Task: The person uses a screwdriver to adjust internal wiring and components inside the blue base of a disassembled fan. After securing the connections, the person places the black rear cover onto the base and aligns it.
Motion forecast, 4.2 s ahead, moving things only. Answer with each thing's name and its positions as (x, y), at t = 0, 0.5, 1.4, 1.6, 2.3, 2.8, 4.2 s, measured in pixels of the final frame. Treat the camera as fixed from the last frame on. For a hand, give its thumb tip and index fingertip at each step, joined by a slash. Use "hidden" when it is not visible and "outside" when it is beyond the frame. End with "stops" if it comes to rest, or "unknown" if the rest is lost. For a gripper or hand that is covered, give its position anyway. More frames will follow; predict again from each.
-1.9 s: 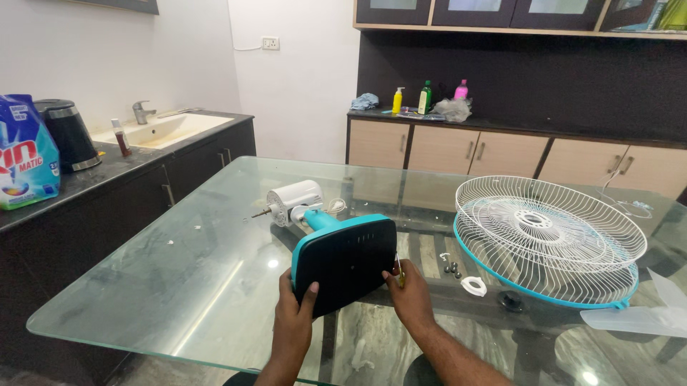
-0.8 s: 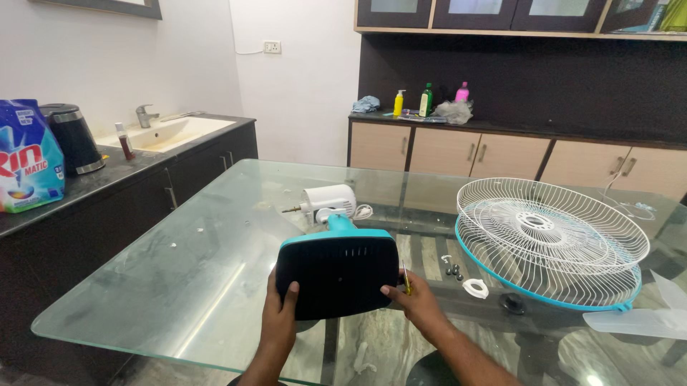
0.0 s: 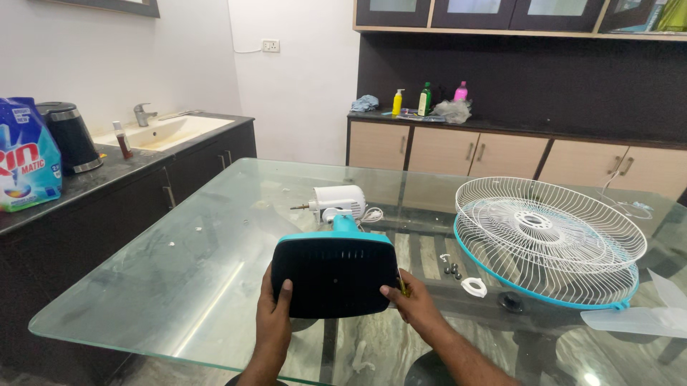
black base cover: (335, 279) (346, 278) stops
small yellow screwdriver: (403, 285) (411, 282) (412, 285) (412, 284) (413, 284) (412, 284) (436, 273)
left hand: (288, 278)/(279, 261) (292, 280)/(288, 266) (297, 281)/(293, 263) (299, 284)/(285, 252) (308, 270)/(290, 253) (312, 270)/(290, 244) (319, 280)/(289, 251)
right hand: (381, 287)/(382, 279) (391, 283)/(390, 278) (395, 281)/(393, 282) (394, 282)/(393, 284) (395, 282)/(392, 278) (397, 276)/(393, 286) (416, 273)/(416, 273)

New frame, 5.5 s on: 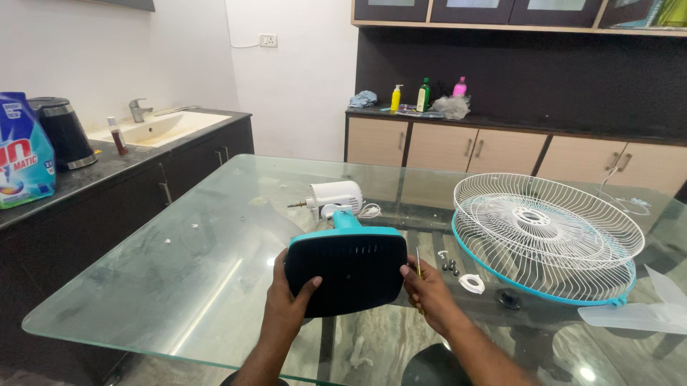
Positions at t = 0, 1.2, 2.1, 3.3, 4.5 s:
black base cover: (347, 276) (361, 274) (359, 274) (329, 281) (332, 280)
small yellow screwdriver: (420, 272) (426, 279) (425, 279) (408, 281) (409, 283)
left hand: (318, 277)/(289, 249) (336, 277)/(302, 233) (333, 277)/(304, 235) (359, 251)/(363, 231) (369, 261)/(364, 230)
right hand: (402, 269)/(396, 259) (410, 268)/(403, 261) (409, 267)/(402, 263) (386, 277)/(384, 270) (390, 278)/(384, 271)

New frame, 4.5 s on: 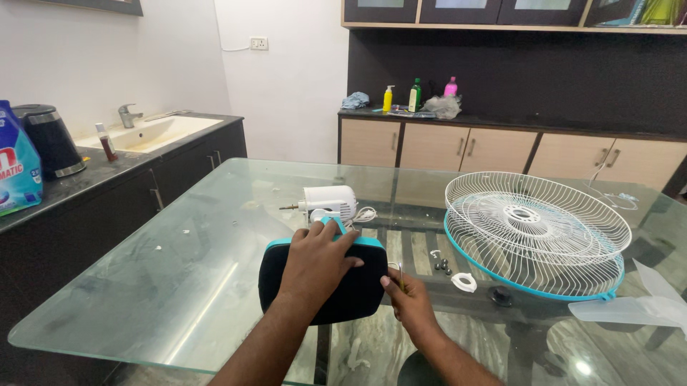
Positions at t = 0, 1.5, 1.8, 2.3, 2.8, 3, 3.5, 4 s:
blue fan base with white motor: (335, 226) (332, 232) (331, 230) (329, 221) (324, 209) (326, 218) (330, 226) (331, 227)
black base cover: (324, 283) (327, 285) (325, 283) (324, 276) (320, 266) (320, 275) (317, 285) (318, 290)
small yellow screwdriver: (401, 283) (399, 287) (399, 285) (403, 266) (399, 247) (397, 257) (395, 275) (398, 283)
left hand: (360, 263)/(355, 232) (312, 260)/(267, 225) (305, 259)/(274, 234) (298, 250)/(270, 240) (288, 243)/(260, 245) (291, 256)/(261, 258) (336, 253)/(332, 227) (368, 259)/(351, 237)
right hand: (382, 278)/(377, 272) (381, 280)/(377, 275) (379, 282)/(376, 274) (383, 260)/(378, 261) (380, 237)/(376, 242) (380, 250)/(375, 252) (376, 265)/(371, 263) (377, 275)/(375, 276)

